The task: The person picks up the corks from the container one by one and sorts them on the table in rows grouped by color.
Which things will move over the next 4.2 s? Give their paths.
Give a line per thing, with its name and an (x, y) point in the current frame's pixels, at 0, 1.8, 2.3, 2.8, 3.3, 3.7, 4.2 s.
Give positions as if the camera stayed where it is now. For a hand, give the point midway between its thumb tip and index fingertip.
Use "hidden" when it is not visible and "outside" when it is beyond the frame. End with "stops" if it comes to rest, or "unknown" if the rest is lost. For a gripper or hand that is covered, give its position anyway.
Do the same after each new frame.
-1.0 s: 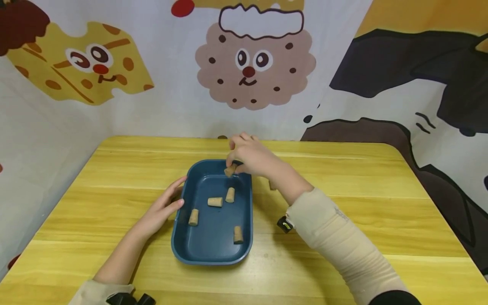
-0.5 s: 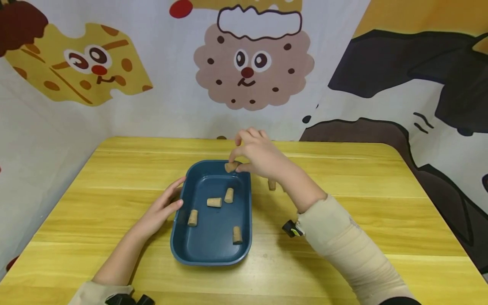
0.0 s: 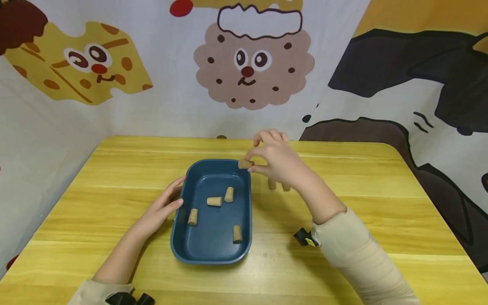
dark brown cork: (245, 164) (311, 171) (314, 178) (311, 182) stops
right hand: (249, 166) (316, 177) (317, 182) (316, 185) stops

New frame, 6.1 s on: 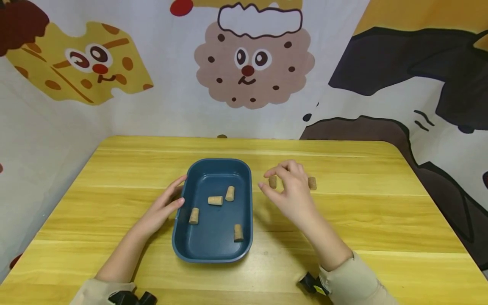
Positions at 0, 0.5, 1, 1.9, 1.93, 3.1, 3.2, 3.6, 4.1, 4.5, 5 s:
light tan cork: (194, 216) (194, 216) (194, 216) (194, 216) (194, 216) (200, 211) (201, 209) (202, 204) (211, 197) (221, 192) (246, 184)
right hand: (263, 183) (217, 202) (202, 210) (196, 215) (196, 215) (205, 210) (206, 209) (209, 204) (218, 200) (228, 197) (253, 191)

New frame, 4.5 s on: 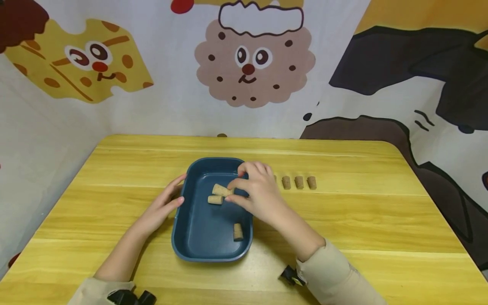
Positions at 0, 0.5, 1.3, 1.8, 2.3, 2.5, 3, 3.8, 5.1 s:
light tan cork: (221, 191) (246, 183) (272, 184) (275, 190) (275, 194) (274, 195) (274, 197) (275, 197) (274, 202)
right hand: (228, 196) (253, 190) (276, 192) (278, 200) (278, 203) (277, 204) (277, 206) (278, 208) (263, 200)

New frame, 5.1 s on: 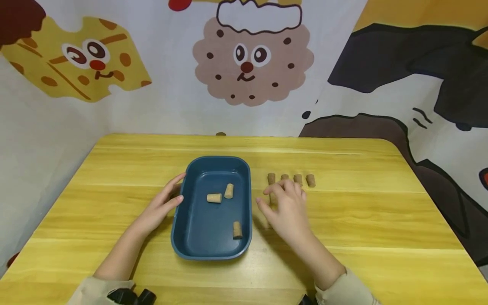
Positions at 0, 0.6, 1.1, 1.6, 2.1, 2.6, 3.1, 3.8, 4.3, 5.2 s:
light tan cork: (229, 191) (229, 191) (229, 191) (229, 191) (228, 191) (226, 192) (224, 189) (223, 184) (237, 185) (272, 180)
right hand: (262, 198) (234, 186) (229, 187) (229, 188) (227, 189) (228, 191) (226, 188) (228, 184) (242, 186) (276, 184)

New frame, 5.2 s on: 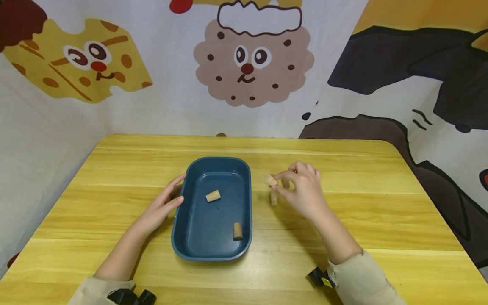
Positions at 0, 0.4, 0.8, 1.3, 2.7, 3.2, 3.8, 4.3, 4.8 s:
light tan cork: (272, 180) (283, 182) (290, 189) (289, 195) (288, 197) stops
right hand: (276, 184) (286, 187) (293, 196) (293, 202) (291, 206) (290, 204) (288, 196) (257, 188) (224, 190)

